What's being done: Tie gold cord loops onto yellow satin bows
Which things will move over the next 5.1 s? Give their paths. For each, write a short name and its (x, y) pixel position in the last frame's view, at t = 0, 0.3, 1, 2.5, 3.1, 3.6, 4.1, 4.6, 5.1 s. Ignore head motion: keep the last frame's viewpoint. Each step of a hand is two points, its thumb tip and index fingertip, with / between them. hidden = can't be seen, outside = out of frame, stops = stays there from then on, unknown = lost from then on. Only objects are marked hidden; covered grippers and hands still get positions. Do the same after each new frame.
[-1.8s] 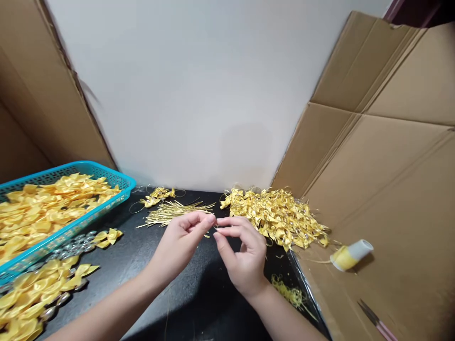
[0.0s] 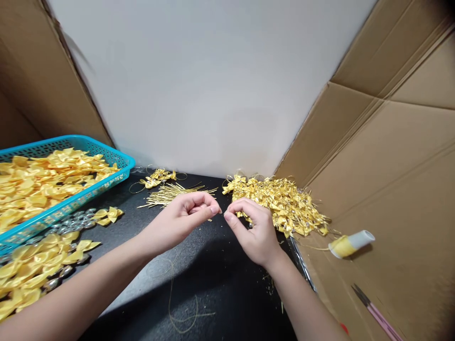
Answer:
left hand: (220, 207)/(214, 218) (223, 210)/(218, 220) (221, 215)/(222, 223) (221, 215)/(221, 222) (218, 209)/(215, 223) (220, 214)/(218, 221) (220, 214)/(225, 220) stops
right hand: (228, 213)/(228, 222) (223, 216)/(224, 228) (219, 221)/(220, 235) stops

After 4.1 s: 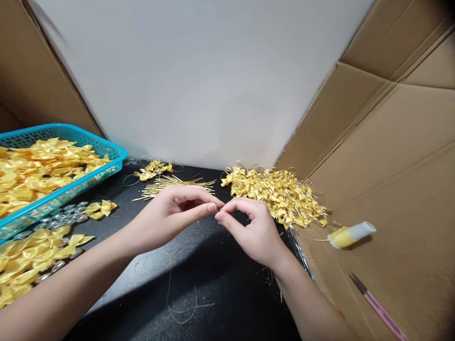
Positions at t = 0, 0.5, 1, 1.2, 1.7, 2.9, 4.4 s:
left hand: (217, 208)/(222, 214) (217, 210)/(222, 216) (217, 209)/(221, 216) (217, 209)/(222, 215) (218, 210)/(221, 216) (217, 202)/(218, 215) (213, 188)/(221, 215)
right hand: (216, 213)/(218, 225) (215, 214)/(219, 227) (215, 213)/(220, 227) (216, 213)/(221, 227) (215, 214)/(218, 227) (227, 204)/(226, 202) (218, 215)/(218, 228)

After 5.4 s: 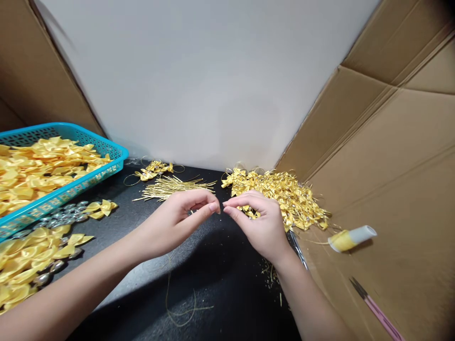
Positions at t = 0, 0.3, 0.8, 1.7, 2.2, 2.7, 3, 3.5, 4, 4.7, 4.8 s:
left hand: (218, 206)/(214, 218) (219, 212)/(218, 219) (217, 207)/(224, 208) (218, 208)/(218, 216) (218, 208)/(218, 216) (216, 206)/(216, 217) (217, 206)/(217, 218) stops
right hand: (226, 207)/(225, 211) (225, 209)/(220, 210) (221, 211)/(219, 214) (220, 212)/(218, 218) (219, 213)/(217, 219) (220, 211)/(217, 217) (218, 212)/(216, 219) (218, 211)/(217, 218) (228, 203)/(227, 207) (225, 205)/(223, 210) (223, 206)/(221, 211)

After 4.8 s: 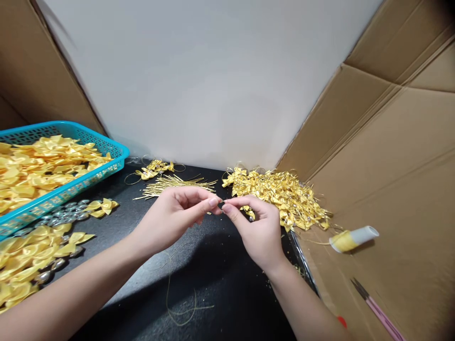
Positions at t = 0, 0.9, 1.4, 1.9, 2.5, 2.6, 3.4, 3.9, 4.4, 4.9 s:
thin yellow thread: (168, 291) (169, 291) (168, 290) (168, 291) (181, 304) (182, 293) (184, 242) stops
red needle threader: (342, 321) (342, 321) (342, 321) (342, 321) (342, 321) (342, 321) (342, 321) (344, 321) (342, 313) (290, 293)
left hand: (219, 203)/(219, 214) (220, 205)/(222, 218) (219, 203)/(220, 220) (215, 197)/(212, 214) (223, 247)/(212, 259) (218, 257)/(211, 265) outside outside (247, 334)/(243, 322) (245, 318)/(239, 317)
right hand: (224, 206)/(221, 210) (218, 210)/(214, 218) (218, 209)/(214, 216) (221, 209)/(219, 214) (222, 265)/(222, 267) (227, 265)/(226, 268) (301, 335)/(297, 316) (346, 320)/(344, 325) (343, 318)/(345, 323) (295, 291)/(291, 290)

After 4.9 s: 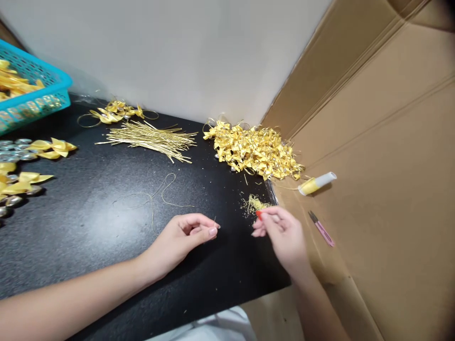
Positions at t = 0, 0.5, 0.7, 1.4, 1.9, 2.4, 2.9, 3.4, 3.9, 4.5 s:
thin yellow thread: (161, 187) (161, 187) (161, 187) (161, 187) (161, 187) (161, 187) (161, 187) (161, 187) (167, 177) (171, 174)
red needle threader: (258, 215) (226, 204) (224, 208) (225, 206) (225, 207) (225, 207) (223, 207) (218, 204) (215, 203) (218, 199)
sewing needle: (215, 220) (209, 210) (208, 209) (209, 211) (209, 211) (209, 210) (209, 211) (210, 213) (209, 214) (213, 212)
left hand: (220, 232)/(216, 235) (214, 220)/(208, 228) (214, 218)/(207, 226) (214, 219)/(209, 228) (214, 219)/(209, 228) (215, 218)/(209, 227) (215, 219)/(209, 226) (202, 206)/(205, 212) (187, 208)/(183, 211) (195, 196)/(193, 204)
right hand: (263, 213)/(260, 216) (227, 200)/(230, 216) (223, 209)/(221, 225) (225, 208)/(219, 222) (224, 208)/(218, 222) (224, 208)/(219, 222) (222, 209)/(219, 224) (219, 207)/(218, 222) (217, 204)/(218, 222) (221, 198)/(221, 218)

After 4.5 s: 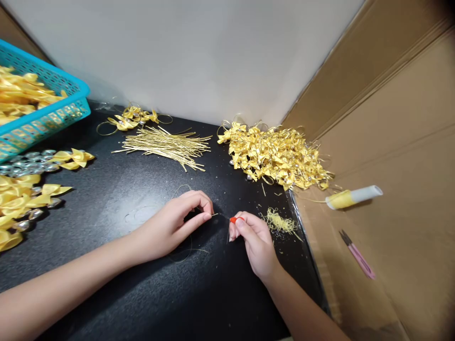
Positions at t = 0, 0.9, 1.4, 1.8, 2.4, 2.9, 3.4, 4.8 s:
thin yellow thread: (182, 188) (182, 188) (182, 188) (182, 188) (183, 189) (180, 191) (175, 194) (178, 200)
red needle threader: (233, 220) (230, 221) (230, 221) (227, 221) (226, 220) (239, 212) (245, 209) (226, 220)
sewing needle: (227, 234) (224, 236) (224, 236) (221, 235) (220, 236) hidden hidden (219, 230)
left hand: (208, 213)/(206, 222) (209, 215)/(208, 225) (209, 214)/(208, 224) (210, 214)/(211, 223) (209, 214)/(216, 212) (222, 232)/(222, 224) (222, 219)/(217, 226) (219, 209)/(213, 220)
right hand: (237, 218)/(236, 240) (234, 219)/(234, 242) (233, 219)/(234, 241) (230, 220)/(232, 241) (229, 219)/(228, 240) (243, 211)/(243, 232) (248, 208)/(248, 227) (228, 219)/(226, 239)

